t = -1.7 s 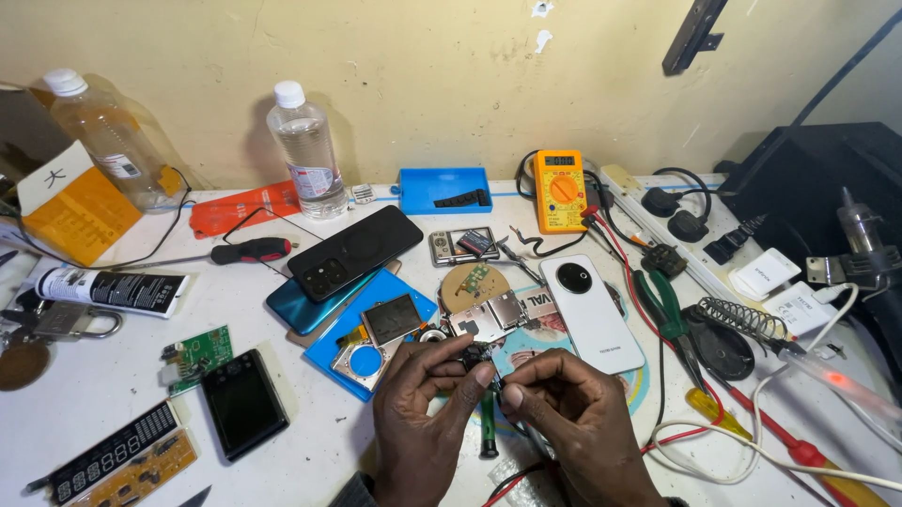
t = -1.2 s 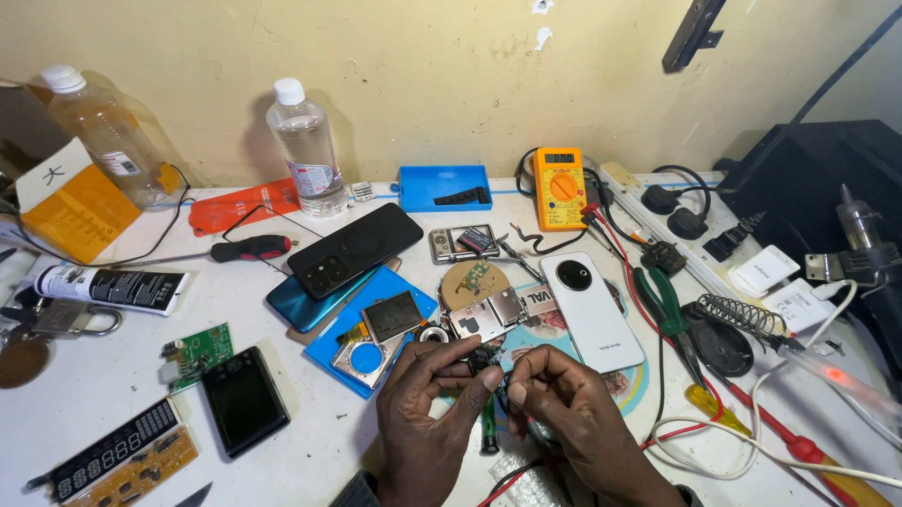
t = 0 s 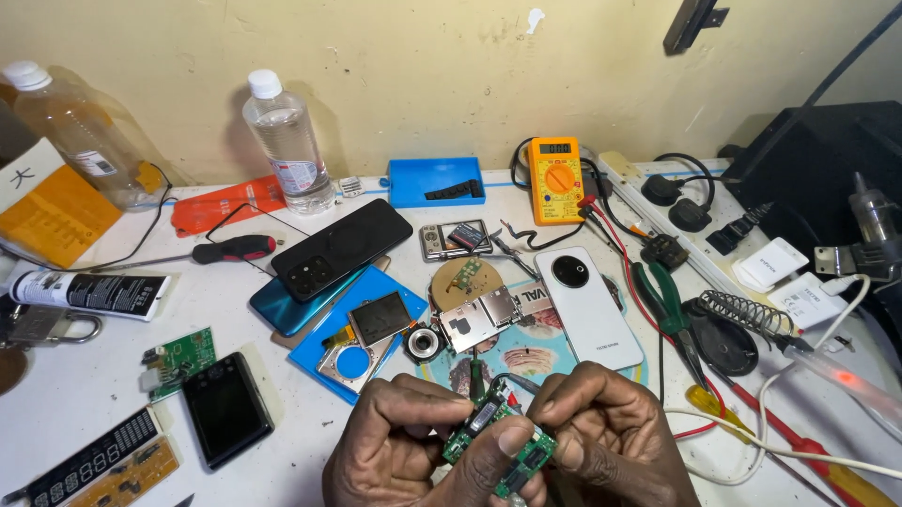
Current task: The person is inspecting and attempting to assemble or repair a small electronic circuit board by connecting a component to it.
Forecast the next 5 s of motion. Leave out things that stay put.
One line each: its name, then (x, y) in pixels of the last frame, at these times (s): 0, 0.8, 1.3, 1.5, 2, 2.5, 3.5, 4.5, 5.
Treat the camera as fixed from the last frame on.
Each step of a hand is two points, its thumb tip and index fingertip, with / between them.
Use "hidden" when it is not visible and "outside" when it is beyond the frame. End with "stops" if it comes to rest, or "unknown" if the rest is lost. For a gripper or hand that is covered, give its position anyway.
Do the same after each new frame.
small green circuit board: (499, 441) (522, 421) (518, 422) (512, 424) (519, 410) (518, 402) (510, 404) (501, 374) (503, 389)
left hand: (518, 416)/(466, 413) (512, 425)/(511, 385) (531, 456)/(511, 386) (537, 468)/(513, 387) (493, 416)/(500, 375) (504, 417)/(496, 378) (509, 420)/(500, 394) (489, 407)/(490, 370) (489, 412)/(505, 385)
right hand: (559, 432)/(545, 415) (577, 458)/(577, 426) (548, 445)/(561, 416) (545, 446)/(555, 419) (554, 424)/(547, 396) (543, 418)/(546, 376) (535, 414)/(537, 388) (539, 404)/(547, 392) (531, 408)/(549, 389)

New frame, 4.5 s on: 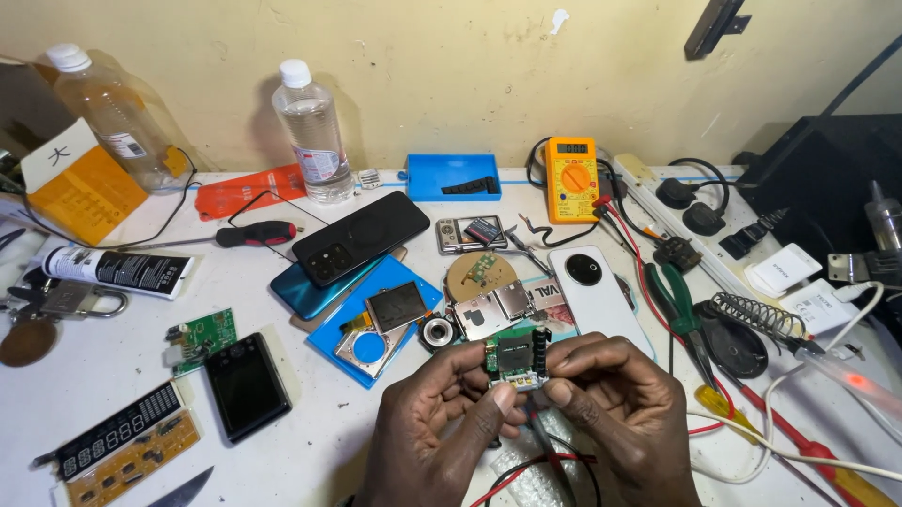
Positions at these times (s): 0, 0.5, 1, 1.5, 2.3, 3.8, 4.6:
small green circuit board: (517, 358) (519, 372) (527, 355) (518, 354) (499, 340) (515, 318) (516, 312)
left hand: (506, 388)/(506, 355) (507, 392)/(521, 368) (519, 395)/(522, 357) (521, 388)/(521, 362) (498, 368)/(491, 340) (510, 346)/(512, 303) (509, 342)/(495, 303)
right hand: (554, 388)/(562, 376) (545, 392)/(562, 375) (556, 381)/(565, 368) (541, 387)/(553, 377) (500, 371)/(498, 351) (512, 336)/(520, 322) (534, 332)/(533, 312)

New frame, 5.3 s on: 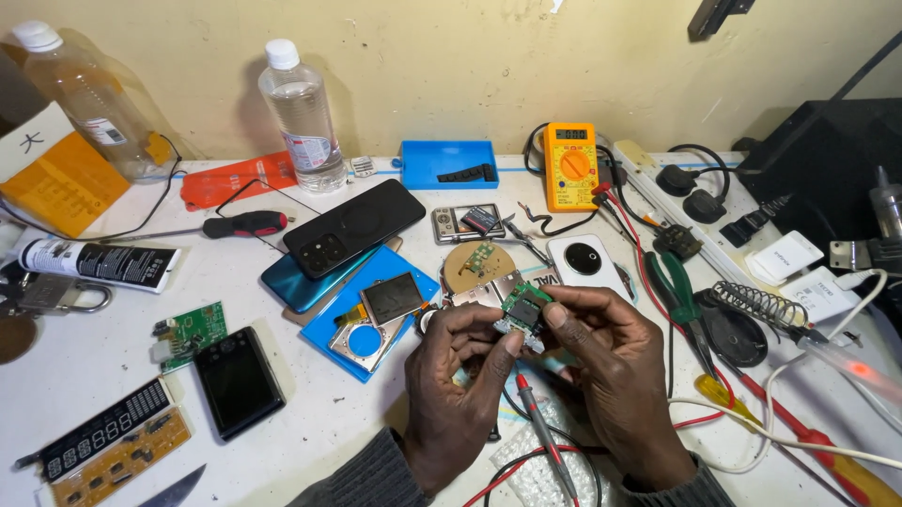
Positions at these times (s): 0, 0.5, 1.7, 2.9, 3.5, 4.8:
small green circuit board: (524, 311) (516, 318) (520, 317) (516, 331) hidden hidden
small LCD screen with ribbon cable: (392, 297) (392, 297) (392, 297) (422, 285) (528, 313) (542, 300)
left hand: (515, 340)/(498, 316) (503, 330)/(488, 315) (504, 328)/(495, 304) (408, 282)/(405, 276) (506, 310)/(509, 303) (532, 342)/(512, 291)
right hand: (550, 312)/(544, 292) (535, 328)/(538, 305) (532, 323)/(537, 287) (533, 323)/(520, 311) (509, 345)/(521, 349) (556, 305)/(546, 331)

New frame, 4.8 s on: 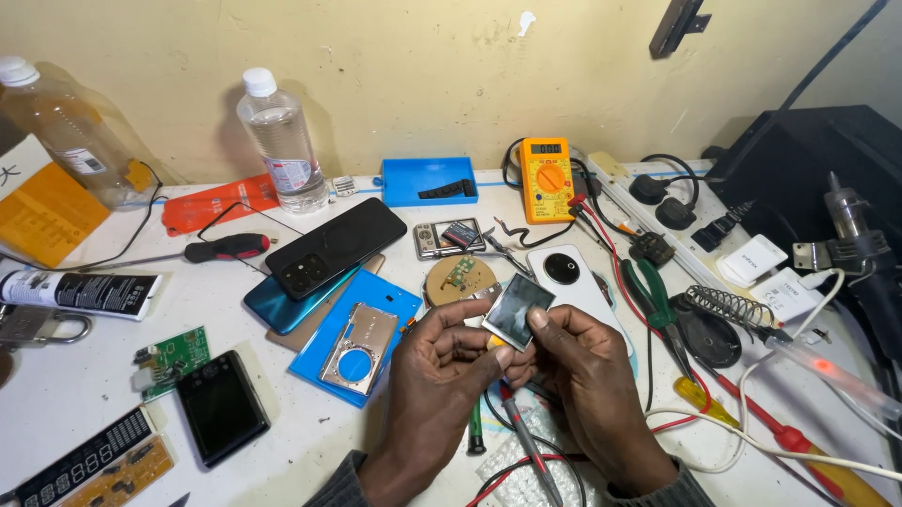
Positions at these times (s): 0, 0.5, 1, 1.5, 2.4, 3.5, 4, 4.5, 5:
small LCD screen with ribbon cable: (517, 311) (498, 331) (470, 368) (489, 344) (469, 374) (471, 352) (480, 341) (484, 331) (471, 349)
left hand: (509, 352)/(490, 303) (477, 322)/(492, 328) (503, 337)/(465, 357) (485, 370)/(497, 307) (501, 347)/(467, 355) (503, 334)/(503, 330) (467, 311)/(483, 310) (499, 347)/(496, 305) (478, 308)/(468, 334)
right hand: (532, 315)/(524, 340) (506, 338)/(522, 365) (478, 372)/(508, 389) (504, 350)/(522, 370) (485, 374)/(493, 385) (512, 350)/(495, 369) (508, 352)/(508, 359) (515, 344)/(513, 357) (495, 357)/(498, 372)

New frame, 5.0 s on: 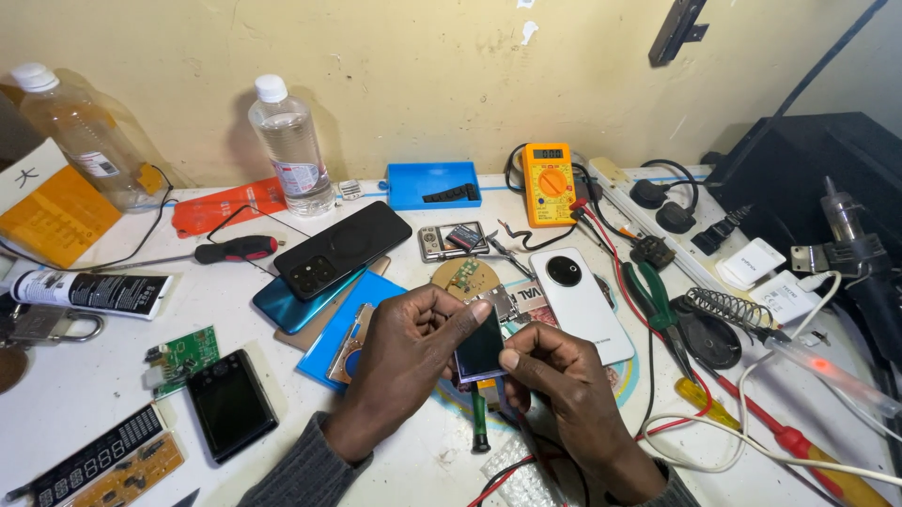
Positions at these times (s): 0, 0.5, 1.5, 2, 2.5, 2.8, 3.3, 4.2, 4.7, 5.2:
small LCD screen with ribbon cable: (479, 345) (484, 332) (514, 358) (489, 346) (375, 261) (370, 282) (360, 322) hidden hidden hidden
white smartphone: (582, 304) (582, 304) (582, 304) (582, 304) (582, 304) (582, 304) (582, 304) (581, 298) (583, 288) (590, 283)
left hand: (486, 304)/(476, 330) (513, 344)/(500, 311) (500, 326)/(499, 342) (480, 310)/(483, 322) (358, 225)/(366, 236) (370, 243)/(376, 249) (370, 285)/(372, 305) (403, 280)/(407, 278) (419, 282)/(428, 294) (423, 287)/(433, 299)
right hand: (503, 353)/(505, 368) (516, 349)/(510, 359) (504, 350)/(502, 325) (496, 360)/(496, 306) (671, 472)/(696, 493) (509, 443)/(519, 500) (554, 318)/(585, 294) (545, 300)/(592, 287) (590, 276)/(586, 274) (627, 265)/(568, 263)

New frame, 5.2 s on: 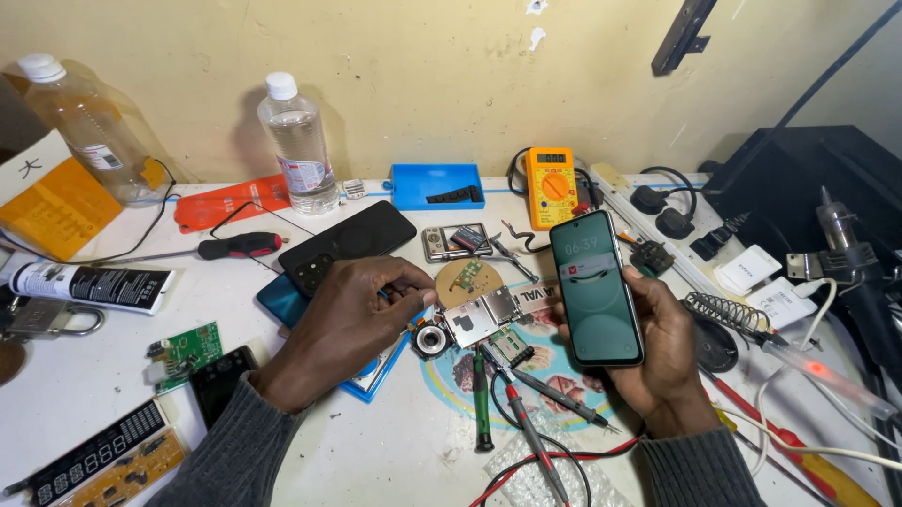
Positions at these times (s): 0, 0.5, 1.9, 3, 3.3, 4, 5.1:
thin gray metal strip: (514, 261) (514, 261) (514, 261) (493, 283) (491, 277) (491, 282) (482, 297)
left hand: (430, 290)/(439, 301) (433, 294)/(442, 303) (456, 312)/(458, 316) (461, 283)/(471, 263) (488, 294)/(492, 286) (463, 281)/(478, 277) (485, 305)/(466, 272)
right hand: (630, 271)/(570, 268) (632, 270)/(568, 271) (553, 289)/(582, 260) (524, 310)/(522, 305) (521, 308)/(520, 304) (521, 314)/(519, 304) (513, 324)/(508, 307)

